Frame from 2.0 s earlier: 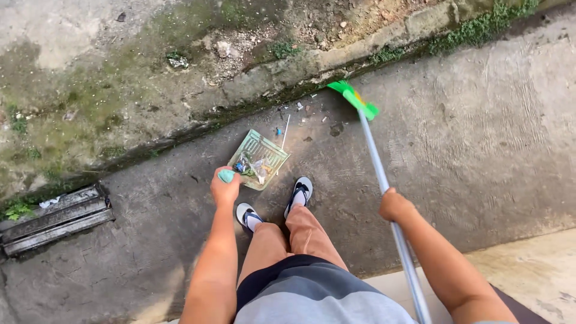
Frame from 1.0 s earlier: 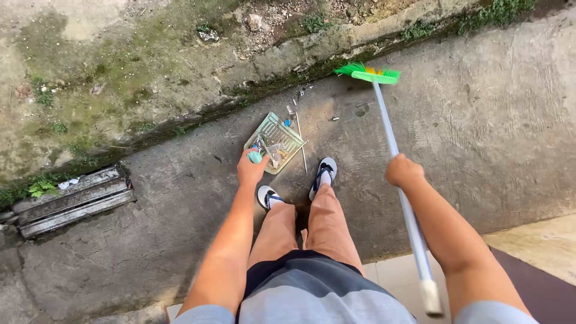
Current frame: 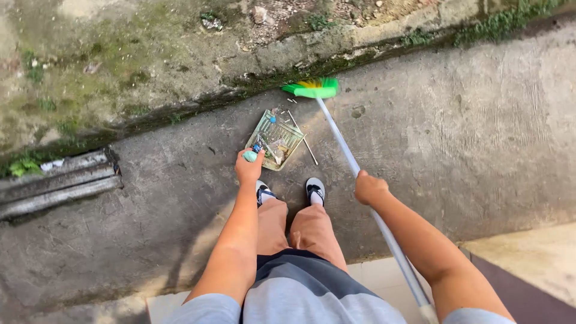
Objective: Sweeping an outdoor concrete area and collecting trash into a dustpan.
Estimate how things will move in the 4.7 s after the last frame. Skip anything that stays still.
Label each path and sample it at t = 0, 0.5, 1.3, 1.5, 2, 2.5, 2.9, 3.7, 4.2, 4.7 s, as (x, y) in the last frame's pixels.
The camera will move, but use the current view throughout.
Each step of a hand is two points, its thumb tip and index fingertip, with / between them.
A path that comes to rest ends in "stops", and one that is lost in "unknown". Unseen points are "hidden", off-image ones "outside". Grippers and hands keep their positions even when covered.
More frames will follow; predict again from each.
green broom with silver handle: (338, 135) (343, 141) (341, 198) (360, 183) (333, 181) (333, 183) (332, 203) (310, 196) (261, 218) (263, 241)
pale green long-handled dustpan: (274, 140) (280, 141) (273, 176) (268, 174) (263, 184) (261, 189) (264, 195) (210, 231) (203, 234) (188, 246)
thin white stick: (302, 137) (302, 137) (314, 153) (303, 160) (268, 169) (256, 170) (249, 163) (225, 201) (214, 203) (188, 223)
small blue plastic scrap: (273, 119) (275, 121) (254, 176) (249, 176) (245, 190) (245, 201) (249, 206) (192, 241) (185, 242) (172, 262)
left hand: (263, 152)/(249, 150) (267, 159)/(256, 160) (264, 183)/(252, 180) (257, 194)/(246, 189) (242, 208)/(230, 205) (247, 215)/(235, 216) (255, 220)/(244, 222) (194, 266)/(182, 265) (179, 273)/(170, 271) (167, 290)/(159, 289)
right hand: (360, 188)/(365, 180) (383, 185)/(383, 174) (403, 249)/(405, 237) (401, 240)/(407, 232) (379, 241)/(384, 228) (391, 222)/(388, 206) (400, 244)/(399, 230) (354, 245)/(353, 223) (321, 267)/(318, 244) (326, 277)/(317, 250)

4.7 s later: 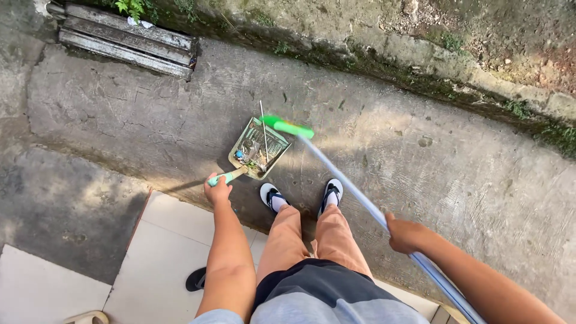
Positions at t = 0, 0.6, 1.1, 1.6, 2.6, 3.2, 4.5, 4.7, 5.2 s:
green broom with silver handle: (342, 178) (321, 156) (321, 141) (310, 117) (200, 109) (229, 154) (287, 113) (325, 123) (251, 101)
pale green long-handled dustpan: (259, 148) (255, 143) (254, 140) (247, 131) (135, 130) (76, 112) (162, 84) (172, 72) (171, 41)
thin white stick: (264, 131) (227, 137) (200, 137) (200, 137) (200, 137) (200, 137) (242, 72) (224, 61) (224, 61)
small blue plastic scrap: (239, 154) (235, 145) (235, 147) (229, 139) (115, 140) (54, 127) (137, 84) (149, 68) (154, 27)
left hand: (223, 174)/(214, 170) (219, 170)/(211, 164) (225, 175)/(216, 175) (215, 160)/(207, 160) (70, 175)/(68, 178) (9, 173)/(8, 176) (98, 109)/(91, 109) (113, 84)/(105, 83) (121, 32)/(116, 26)
right hand: (395, 234)/(391, 210) (362, 214)/(362, 194) (378, 183)/(371, 163) (366, 155)/(364, 140) (241, 170)/(243, 166) (255, 201)/(258, 203) (313, 179)/(319, 174) (333, 180)/(343, 173) (251, 166)/(262, 164)

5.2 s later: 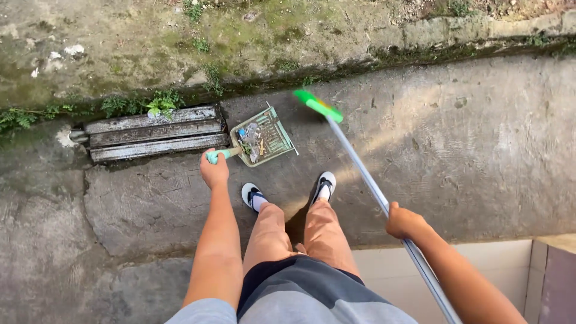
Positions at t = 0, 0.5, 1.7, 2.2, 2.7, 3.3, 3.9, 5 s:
green broom with silver handle: (356, 160) (304, 176) (300, 159) (292, 168) (281, 154) (297, 183) (292, 164) (32, 243)
pale green long-handled dustpan: (261, 138) (233, 141) (234, 146) (229, 145) (222, 161) (218, 156) (188, 209) outside
thin white stick: (283, 129) (267, 139) (261, 131) (231, 140) (234, 147) (232, 141) (192, 171) outside
small blue plastic scrap: (242, 132) (213, 139) (215, 152) (209, 151) (202, 168) (198, 161) (181, 231) outside
left hand: (219, 151)/(212, 147) (200, 149)/(191, 147) (193, 160)/(185, 166) (190, 168)/(181, 174) (180, 194)/(171, 201) (190, 187)/(180, 189) (135, 298)/(153, 297) outside
right hand: (394, 221)/(397, 213) (354, 240)/(353, 227) (326, 216)/(329, 198) (316, 223)/(323, 203) (306, 200)/(308, 199) (336, 227)/(345, 231) (338, 190)/(348, 190) (91, 238)/(96, 238)

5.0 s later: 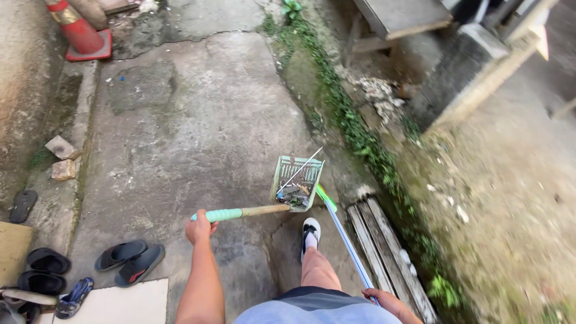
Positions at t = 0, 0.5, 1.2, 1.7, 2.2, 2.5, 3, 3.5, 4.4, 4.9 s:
green broom with silver handle: (346, 239) (310, 130) (264, 48) outside outside outside outside outside outside outside
pale green long-handled dustpan: (295, 184) (253, 112) (219, 28) outside outside outside outside outside outside outside
thin white stick: (301, 169) (253, 100) (220, 18) outside outside outside outside outside outside outside
small blue plastic scrap: (280, 194) (242, 122) (210, 35) outside outside outside outside outside outside outside
left hand: (202, 208)/(203, 216) (184, 147)/(187, 156) (166, 39)/(169, 48) outside/(182, 1) outside outside outside outside outside outside
right hand: (362, 289)/(365, 296) (327, 152)/(333, 154) (276, 69)/(277, 71) outside outside outside outside outside outside outside

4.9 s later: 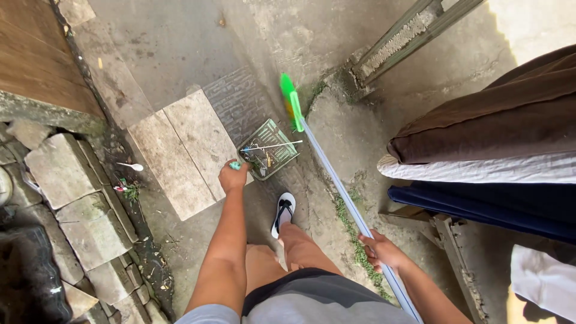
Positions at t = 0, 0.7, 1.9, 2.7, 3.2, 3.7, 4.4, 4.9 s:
green broom with silver handle: (332, 175) (292, 168) (277, 169) (284, 172) (273, 170) (260, 159) (240, 61) outside
pale green long-handled dustpan: (267, 150) (253, 123) (237, 108) (242, 114) (243, 119) (238, 120) (206, 77) (179, 3)
thin white stick: (273, 146) (260, 118) (252, 106) (254, 117) (253, 121) (250, 121) (214, 71) outside
small blue plastic scrap: (247, 149) (234, 114) (221, 95) (226, 99) (225, 109) (220, 112) (182, 77) (157, 6)
left hand: (246, 161)/(234, 158) (242, 133)/(232, 125) (219, 108)/(210, 102) (228, 118)/(218, 109) (224, 118)/(212, 114) (214, 112)/(202, 110) (138, 62)/(138, 75) (143, 18)/(139, 31)
right hand: (358, 233)/(358, 235) (294, 219)/(296, 223) (266, 226)/(269, 230) (268, 228)/(271, 231) (259, 221)/(262, 223) (252, 212)/(256, 207) (253, 117)/(258, 120) (255, 31)/(260, 40)

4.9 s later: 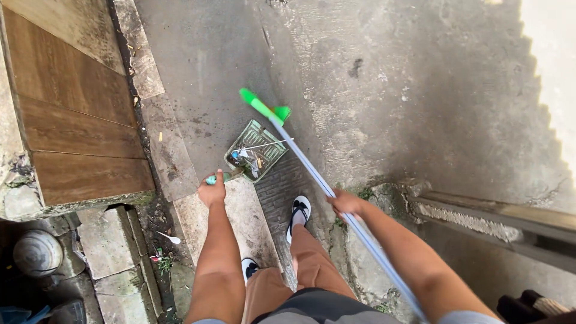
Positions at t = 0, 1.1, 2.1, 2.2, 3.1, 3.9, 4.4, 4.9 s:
green broom with silver handle: (302, 158) (293, 151) (296, 156) (292, 152) (309, 165) (297, 155) (290, 156) (289, 152)
pale green long-handled dustpan: (256, 151) (252, 140) (249, 138) (250, 139) (254, 140) (258, 142) (255, 140) (250, 127)
thin white stick: (265, 145) (262, 133) (258, 132) (259, 133) (265, 134) (269, 136) (265, 134) (264, 122)
small blue plastic scrap: (235, 154) (232, 143) (229, 140) (229, 141) (233, 142) (237, 146) (234, 142) (232, 125)
left hand: (221, 169)/(214, 174) (224, 151)/(212, 155) (223, 151)/(211, 153) (224, 150)/(211, 153) (229, 151)/(216, 153) (232, 152)/(219, 155) (228, 141)/(215, 146) (224, 110)/(207, 120)
right hand: (325, 199)/(328, 200) (322, 211)/(326, 202) (306, 203)/(307, 205) (305, 202)/(303, 203) (321, 211)/(317, 214) (307, 210)/(311, 217) (302, 216)/(305, 220) (304, 217)/(306, 220)

